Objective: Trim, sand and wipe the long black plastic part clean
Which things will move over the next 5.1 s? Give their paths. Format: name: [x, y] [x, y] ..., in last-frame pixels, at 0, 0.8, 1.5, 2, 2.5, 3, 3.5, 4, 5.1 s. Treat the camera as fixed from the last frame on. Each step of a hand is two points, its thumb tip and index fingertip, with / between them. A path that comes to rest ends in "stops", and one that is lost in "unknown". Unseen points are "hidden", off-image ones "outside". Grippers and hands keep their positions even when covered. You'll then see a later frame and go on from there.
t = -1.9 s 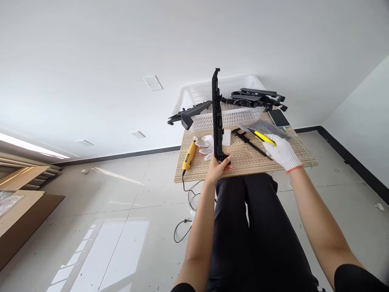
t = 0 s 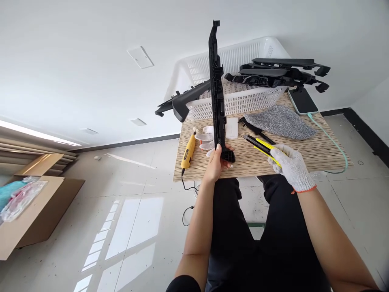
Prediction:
long black plastic part: [218, 92] [222, 92] [222, 93] [221, 92] [222, 93] [222, 92] [222, 91] [222, 94] [225, 100]
yellow and black utility knife: [263, 147] [255, 164] [259, 157] [259, 157] [258, 158] [256, 160] [256, 162] [255, 158] [260, 159]
left hand: [220, 143]/[231, 147] [222, 144]/[231, 147] [221, 144]/[228, 144] [228, 148]/[228, 146] [221, 145]/[229, 145] [222, 145]/[230, 146] [222, 144]/[229, 146] [223, 144]/[230, 145] [231, 149]/[230, 147]
right hand: [266, 154]/[266, 153] [261, 161]/[261, 163] [264, 158]/[264, 160] [264, 157]/[266, 161] [263, 157]/[264, 161] [261, 159]/[261, 162] [261, 160]/[261, 164] [260, 158]/[262, 165] [264, 161]/[264, 162]

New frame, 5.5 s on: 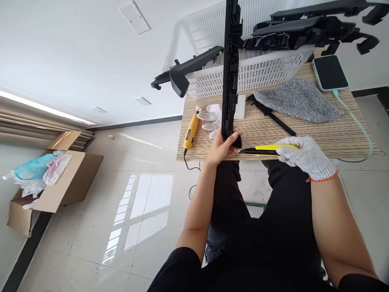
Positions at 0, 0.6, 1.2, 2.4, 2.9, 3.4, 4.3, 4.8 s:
long black plastic part: [230, 70] [231, 62] [232, 57] [233, 67] [236, 80] [239, 93] [242, 106] [239, 85]
yellow and black utility knife: [267, 150] [266, 147] [265, 143] [271, 133] [273, 139] [270, 142] [273, 139] [273, 136]
left hand: [238, 132]/[235, 128] [232, 128]/[235, 128] [230, 125]/[236, 128] [228, 125]/[238, 128] [232, 126]/[240, 131] [239, 129]/[247, 130] [237, 132]/[249, 135] [240, 113]/[249, 117]
right hand: [273, 148]/[272, 150] [271, 145]/[271, 151] [270, 139]/[274, 147] [276, 137]/[274, 139] [278, 139]/[275, 140] [276, 141]/[274, 142] [280, 138]/[278, 142] [280, 134]/[279, 138]

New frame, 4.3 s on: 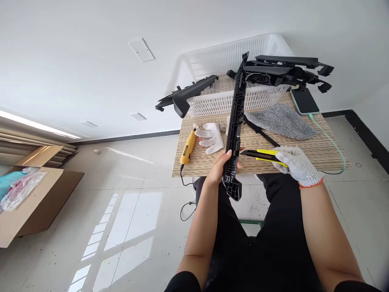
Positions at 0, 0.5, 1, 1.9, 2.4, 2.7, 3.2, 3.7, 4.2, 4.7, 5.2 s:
long black plastic part: [236, 127] [233, 109] [229, 113] [228, 112] [227, 113] [228, 113] [231, 124] stops
yellow and black utility knife: [264, 155] [264, 152] [262, 152] [256, 158] [258, 154] [262, 150] stops
left hand: [232, 149]/[243, 151] [235, 132]/[242, 135] [237, 139]/[241, 131] [227, 132]/[237, 131] [229, 134]/[237, 134] [229, 135]/[238, 136] [232, 135]/[237, 150] stops
right hand: [270, 154]/[269, 157] [270, 151]/[269, 154] [268, 152]/[267, 154] [260, 157]/[259, 158] [260, 157]/[259, 157] [269, 150]/[266, 152] stops

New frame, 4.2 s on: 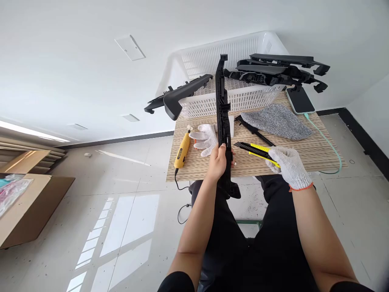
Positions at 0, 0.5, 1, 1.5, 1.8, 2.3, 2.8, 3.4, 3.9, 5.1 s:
long black plastic part: [224, 127] [224, 126] [224, 126] [225, 126] [225, 126] [225, 123] [225, 125] [227, 128] [230, 121] [227, 122]
yellow and black utility knife: [257, 151] [257, 151] [257, 151] [257, 151] [257, 151] [258, 145] [253, 149] [252, 145] [253, 143] [255, 141]
left hand: [227, 140]/[230, 151] [228, 140]/[232, 151] [228, 139]/[232, 151] [228, 140]/[232, 151] [228, 141]/[231, 150] [227, 139]/[232, 150] [225, 136]/[232, 144] [224, 125]/[238, 130] [234, 120]/[236, 115] [233, 141]/[232, 122]
right hand: [264, 151]/[264, 155] [263, 151]/[263, 154] [264, 151]/[263, 155] [263, 151]/[263, 155] [263, 151]/[264, 155] [265, 145]/[271, 151] [259, 145]/[273, 155] [258, 143]/[266, 149] [259, 142]/[266, 147] [261, 140]/[264, 144]

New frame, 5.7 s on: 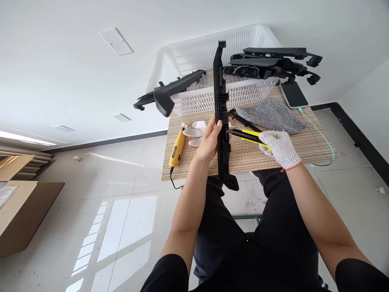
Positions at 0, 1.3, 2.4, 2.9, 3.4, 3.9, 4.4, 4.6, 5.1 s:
long black plastic part: [222, 116] [222, 117] [224, 133] [221, 139] [222, 135] [225, 138] [226, 140] [226, 144] [221, 145]
left hand: [223, 120]/[221, 107] [228, 135]/[229, 131] [227, 129]/[231, 125] [219, 119]/[227, 135] [225, 129]/[228, 121] [221, 124]/[230, 123] [221, 127]/[230, 131] [221, 130]/[230, 134] [218, 129]/[231, 133]

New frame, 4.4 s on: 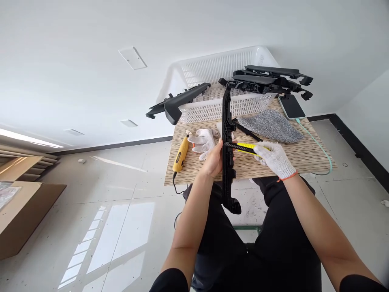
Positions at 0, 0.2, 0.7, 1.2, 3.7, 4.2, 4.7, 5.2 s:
long black plastic part: [227, 148] [227, 151] [223, 152] [222, 158] [246, 169] [247, 167] [254, 169] [253, 167]
yellow and black utility knife: [246, 148] [247, 145] [252, 142] [254, 140] [273, 158] [275, 157] [286, 160] [292, 163]
left hand: [223, 135]/[232, 139] [223, 138]/[232, 142] [221, 137]/[232, 141] [215, 135]/[233, 144] [245, 169]/[252, 166] [241, 164]/[249, 163] [249, 162]/[256, 162] [258, 168]/[258, 166]
right hand: [253, 144]/[253, 147] [254, 143]/[253, 146] [258, 141]/[260, 147] [262, 140]/[263, 143] [276, 163]/[279, 152] [276, 160]/[276, 150] [286, 163]/[285, 149] [291, 167]/[292, 153]

